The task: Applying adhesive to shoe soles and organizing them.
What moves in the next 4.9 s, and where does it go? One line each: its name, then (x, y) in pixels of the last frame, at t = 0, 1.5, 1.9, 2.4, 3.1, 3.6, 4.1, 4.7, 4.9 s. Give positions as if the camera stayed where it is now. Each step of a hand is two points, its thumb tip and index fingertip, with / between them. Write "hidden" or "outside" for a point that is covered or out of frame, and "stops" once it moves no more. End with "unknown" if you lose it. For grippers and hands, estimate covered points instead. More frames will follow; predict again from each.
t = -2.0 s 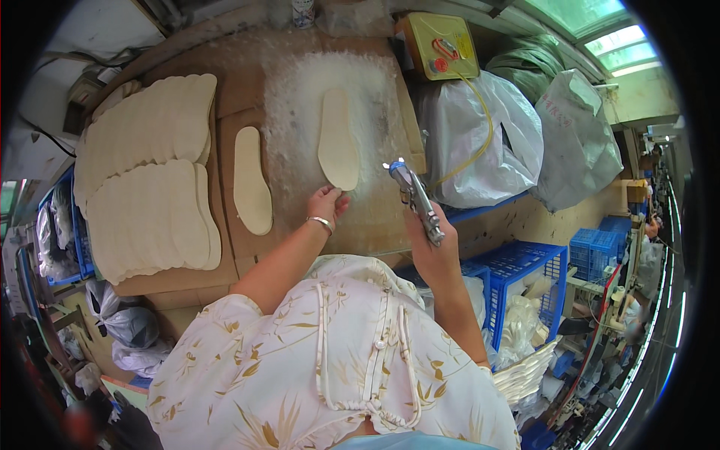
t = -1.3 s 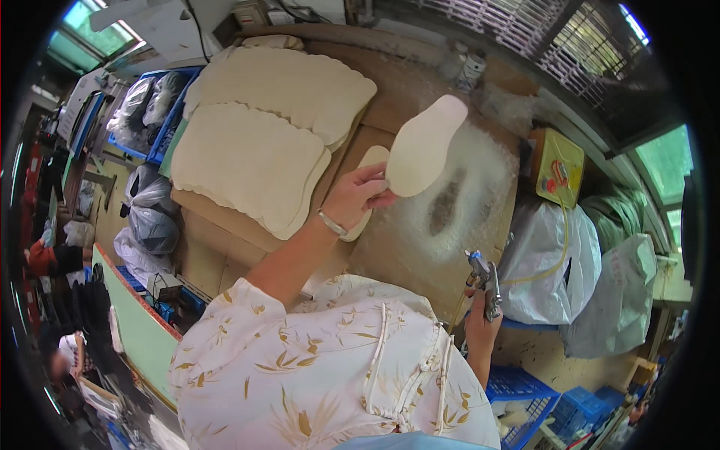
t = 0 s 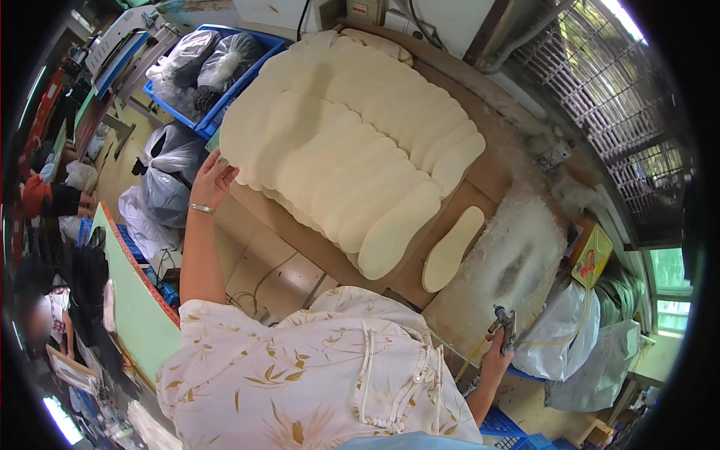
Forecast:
metal adhesive spray gun: (505, 327) (491, 329) (491, 330) (499, 328) (511, 352) (511, 367) (540, 342) stops
cream shoe insole: (257, 121) (263, 132) (265, 135) (271, 133) stops
cream shoe insole: (452, 249) (452, 249) (452, 249) (452, 249) (458, 258) (505, 270) stops
left hand: (222, 162)/(225, 148) (229, 169)/(231, 157) (229, 171)/(231, 168) (427, 263)/(425, 242) (451, 255)/(452, 246) (495, 275)/(492, 268) (482, 299)/(478, 300) stops
right hand: (502, 332)/(496, 333) (488, 334)/(482, 336) (488, 335)/(482, 338) (494, 335)/(489, 335) (507, 359)/(504, 358) (506, 374)/(502, 373) (533, 351)/(532, 348) (541, 350)/(538, 350) (538, 353)/(535, 353)

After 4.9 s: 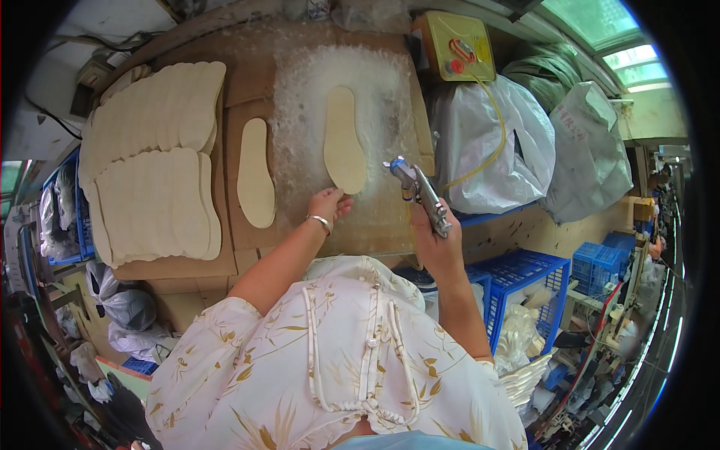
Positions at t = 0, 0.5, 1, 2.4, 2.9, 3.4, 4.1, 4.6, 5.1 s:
metal adhesive spray gun: (420, 192) (412, 193) (421, 194) (409, 199) (404, 216) (411, 215) (406, 234) (416, 233) (405, 247)
right hand: (415, 208)/(417, 208) (410, 210)/(412, 204) (415, 209)/(419, 209) (405, 217)/(411, 214) (403, 233)/(408, 228) (407, 233)/(413, 227) (405, 251)/(412, 245) (410, 251)/(417, 247) (403, 265)/(409, 258)

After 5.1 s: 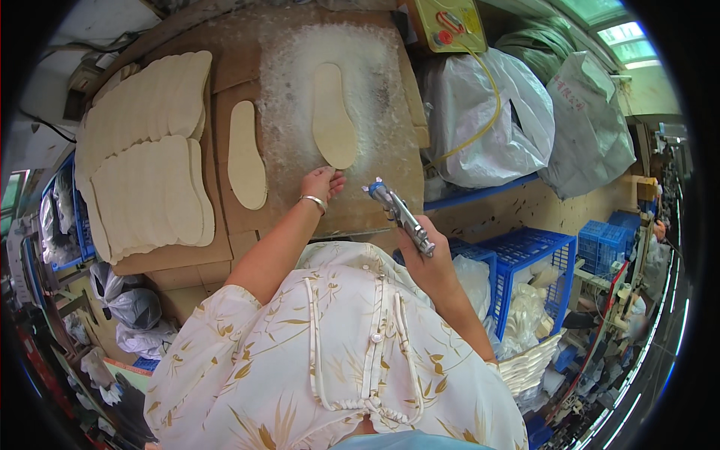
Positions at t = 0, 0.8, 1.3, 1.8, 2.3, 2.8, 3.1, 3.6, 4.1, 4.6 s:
metal adhesive spray gun: (399, 215) (412, 220) (402, 233) (413, 236) (401, 216) (419, 180) (425, 174) (355, 163) (329, 156) (324, 166)
cream shoe insole: (333, 116) (332, 115) (332, 115) (332, 115) (332, 115) (332, 114) (325, 78) (124, 169) (94, 215) (106, 220)
left hand: (332, 168)/(335, 170) (331, 177)/(331, 169) (331, 180)/(330, 169) (331, 180)/(331, 169) (333, 175)/(333, 169) (337, 161)/(337, 161) (313, 109)/(312, 104) (118, 216)/(115, 202) (99, 254)/(95, 246) (118, 262)/(118, 260)
right hand: (398, 234)/(404, 227) (407, 238)/(415, 234) (399, 251)/(407, 244) (408, 253)/(415, 249) (398, 234)/(406, 230) (413, 203)/(416, 188) (425, 190)/(414, 190) (356, 178)/(353, 182) (328, 171)/(332, 175) (322, 177)/(328, 183)

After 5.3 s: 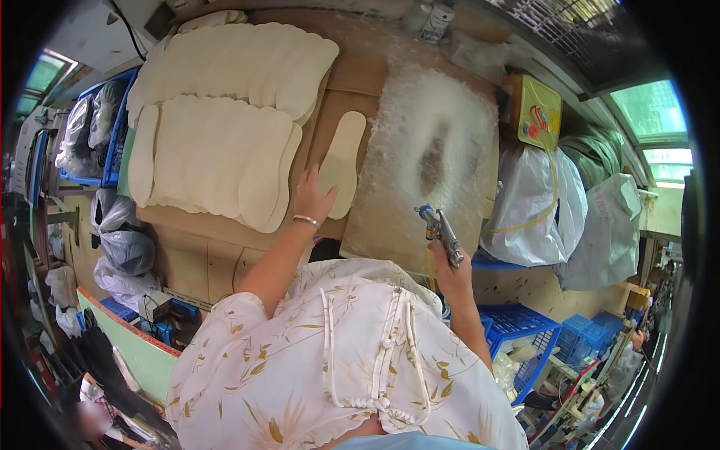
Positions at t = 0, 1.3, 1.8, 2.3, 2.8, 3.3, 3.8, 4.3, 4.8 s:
metal adhesive spray gun: (441, 233) (489, 258) (491, 227) (498, 231) (492, 233) (491, 239) (492, 244) (490, 247) (478, 258)
cream shoe insole: (341, 165) (421, 159) stops
left hand: (336, 188)/(321, 168) (407, 190)/(403, 191) (410, 200)/(409, 203) stops
right hand: (436, 244)/(437, 246) (485, 271)/(483, 263) (485, 239)/(487, 238) (490, 242)/(489, 243) (485, 245)/(486, 242) (485, 252)/(485, 251) (485, 257)/(486, 255) (482, 262)/(484, 259) (474, 273)/(477, 270)

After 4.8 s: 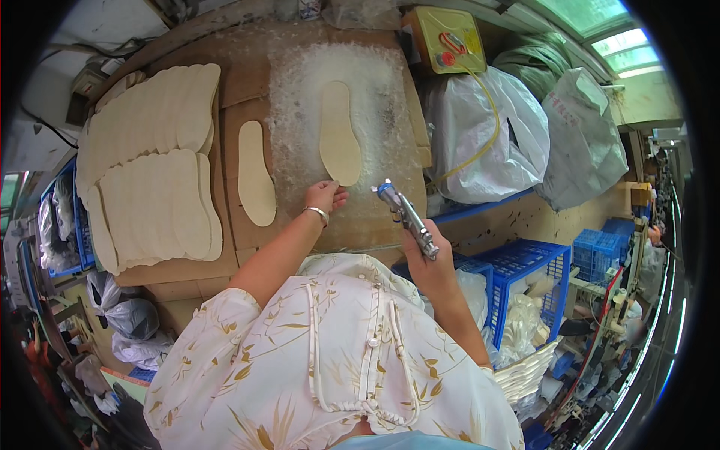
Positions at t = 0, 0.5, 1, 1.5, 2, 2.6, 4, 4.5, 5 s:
metal adhesive spray gun: (405, 216) (409, 225) (401, 239) (405, 242) (402, 249) (411, 251) (435, 222) (403, 206) (329, 199)
cream shoe insole: (339, 134) (339, 134) (339, 134) (340, 134) (340, 134) (340, 134) (341, 132) (241, 106) (107, 217)
left hand: (336, 181)/(338, 184) (337, 183)/(338, 185) (337, 183)/(337, 185) (337, 184)/(338, 185) (333, 188)/(335, 183) (330, 194)/(334, 184) (342, 175)/(342, 172) (219, 166)/(223, 153) (111, 258)/(110, 250)
right hand: (405, 234)/(410, 229) (405, 244)/(410, 239) (400, 256)/(406, 251) (399, 262)/(407, 256) (401, 264)/(408, 260) (405, 267)/(412, 263) (425, 241)/(426, 232) (401, 224)/(395, 223) (330, 210)/(335, 213)

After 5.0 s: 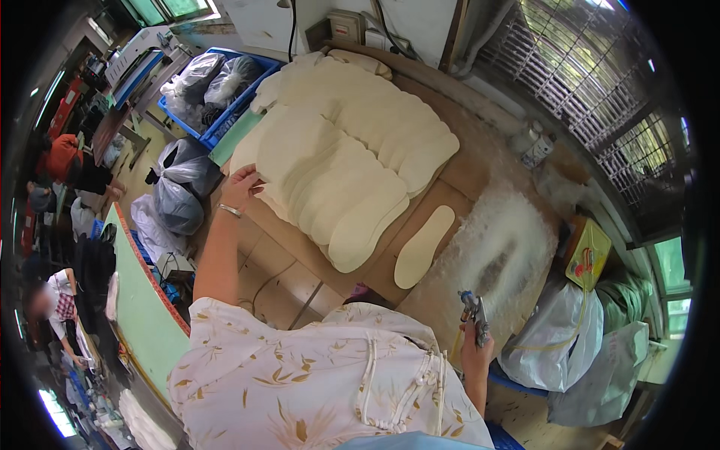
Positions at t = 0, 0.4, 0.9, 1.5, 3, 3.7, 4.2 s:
metal adhesive spray gun: (475, 316) (469, 311) (473, 319) (481, 346) (530, 329) (529, 335) (527, 334)
cream shoe insole: (283, 144) (270, 147) stops
cream shoe insole: (423, 247) (423, 247) (423, 247) (417, 244) (489, 269) stops
left hand: (255, 174)/(259, 167) (243, 182)/(244, 179) (264, 192)/(261, 190) (393, 253)/(385, 253) (465, 297)/(461, 300) stops
right hand: (472, 324)/(468, 326) (465, 320)/(463, 321) (466, 328)/(466, 328) (474, 354)/(473, 353) (523, 335)/(520, 338) (522, 340)/(520, 343) (519, 340)/(517, 341)

